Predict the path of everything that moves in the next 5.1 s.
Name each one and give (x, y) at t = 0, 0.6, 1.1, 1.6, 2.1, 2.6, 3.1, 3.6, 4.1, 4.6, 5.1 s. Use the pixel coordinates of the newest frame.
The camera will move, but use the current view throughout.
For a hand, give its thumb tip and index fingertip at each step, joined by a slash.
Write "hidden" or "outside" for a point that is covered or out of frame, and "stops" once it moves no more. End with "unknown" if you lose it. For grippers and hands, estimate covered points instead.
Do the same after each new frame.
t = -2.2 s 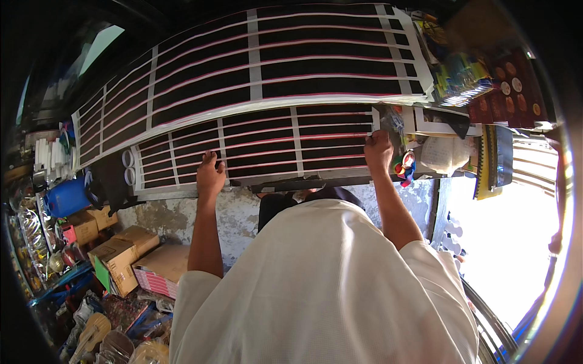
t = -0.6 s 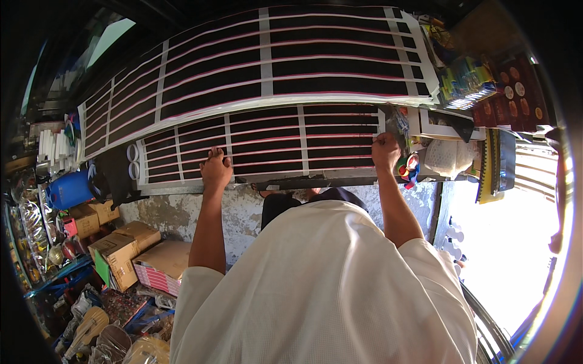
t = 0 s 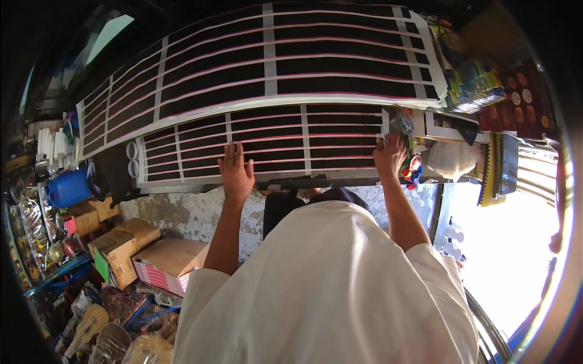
left hand: (249, 160)/(238, 144) (256, 161)/(246, 144) (293, 166)/(283, 146) (309, 165)/(302, 147) (296, 150)/(296, 143) (301, 147)/(301, 141) (303, 144)/(306, 139) (306, 142)/(307, 140) (301, 145)/(301, 138) (273, 141)/(269, 131) (223, 150)/(215, 143)
right hand: (379, 141)/(388, 138) (379, 140)/(387, 138) (381, 141)/(388, 138) (316, 145)/(313, 140) (320, 146)/(315, 140) (320, 145)/(316, 139) (320, 145)/(316, 138) (321, 146)/(316, 139) (321, 145)/(316, 138) (345, 140)/(346, 133) (374, 131)/(381, 129)

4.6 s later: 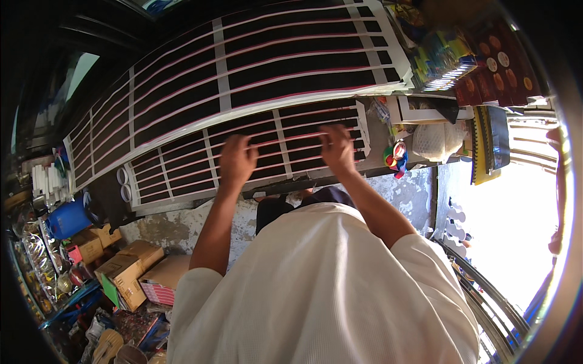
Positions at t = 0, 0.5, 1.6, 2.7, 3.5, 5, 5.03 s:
left hand: (252, 149)/(247, 141) (206, 165)/(199, 158) (213, 164)/(200, 158) (212, 164)/(199, 157) (234, 166)/(218, 153) (281, 153)/(274, 141) (280, 151)/(275, 140)
right hand: (323, 138)/(323, 131) (353, 124)/(360, 121) (356, 122)/(360, 121) (354, 123)/(361, 121) (354, 122)/(365, 119) (298, 138)/(292, 133) (299, 138)/(293, 133)

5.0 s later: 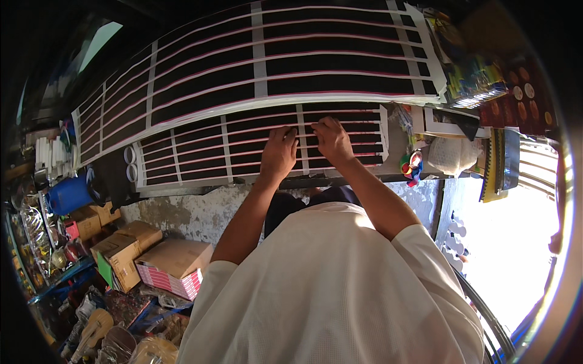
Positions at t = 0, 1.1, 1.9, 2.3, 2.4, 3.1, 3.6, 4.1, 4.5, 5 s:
left hand: (298, 142)/(294, 131) (297, 130)/(297, 122) (230, 138)/(221, 126) stops
right hand: (318, 132)/(313, 126) (318, 133)/(312, 124) (372, 123)/(381, 115) (371, 116)/(380, 112) (371, 114)/(378, 112) (376, 113)/(381, 109) (379, 127)/(383, 123) (378, 114)/(383, 111) (378, 110)/(384, 107) (379, 103)/(385, 103)

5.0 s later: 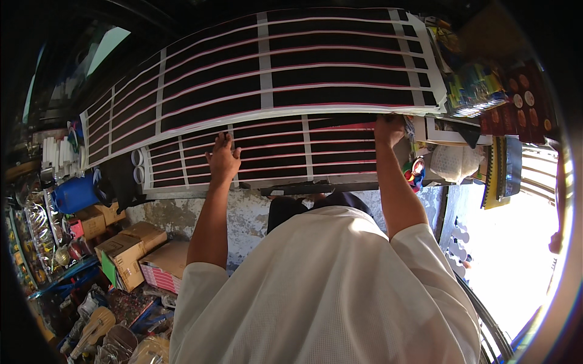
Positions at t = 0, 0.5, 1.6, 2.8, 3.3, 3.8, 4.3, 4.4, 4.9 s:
left hand: (237, 148)/(229, 135) (236, 148)/(229, 135) (235, 149)/(229, 136) (284, 149)/(268, 130) (310, 144)/(299, 127) (293, 130)/(292, 118) (297, 129)/(298, 123) (297, 130)/(299, 124) (303, 125)/(304, 116)
right hand: (383, 113)/(388, 113) (384, 118)/(388, 116) (380, 122)/(386, 118) (358, 136)/(356, 128) (320, 140)/(313, 127) (319, 131)/(318, 119) stops

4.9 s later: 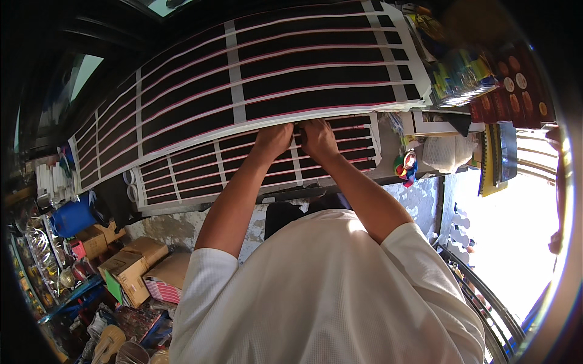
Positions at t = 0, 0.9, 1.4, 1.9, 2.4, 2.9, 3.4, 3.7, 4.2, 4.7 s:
left hand: (288, 129)/(289, 120) (289, 129)/(285, 121) (265, 152)/(259, 141) (225, 158)/(214, 149) (230, 148)/(217, 133) (230, 148)/(219, 135) (230, 148)/(220, 135) (232, 149)/(221, 138) (232, 149)/(221, 134) (291, 147)/(281, 128)
right hand: (305, 133)/(301, 125) (306, 134)/(300, 126) (310, 145)/(304, 135) (320, 134)/(321, 122) (363, 107)/(371, 105) (360, 104)/(367, 99) (356, 103)/(368, 93) (358, 102)/(370, 93) (365, 109)/(371, 106) (304, 133)/(299, 123)

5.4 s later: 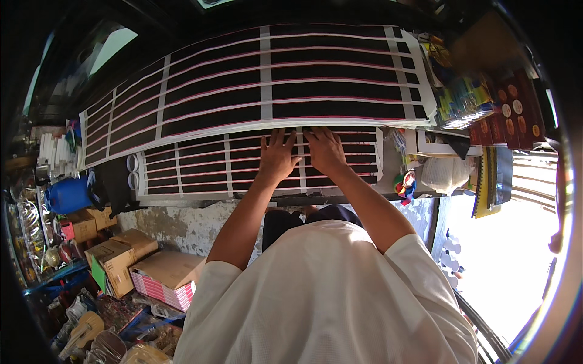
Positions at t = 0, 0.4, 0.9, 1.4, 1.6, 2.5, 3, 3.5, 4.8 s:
left hand: (299, 158)/(294, 132) (301, 159)/(295, 132) (302, 157)/(296, 131) (302, 158)/(296, 133) (302, 158)/(295, 133) (297, 158)/(280, 133) (298, 159)/(279, 133) (297, 159)/(287, 133) (294, 140)/(292, 130)

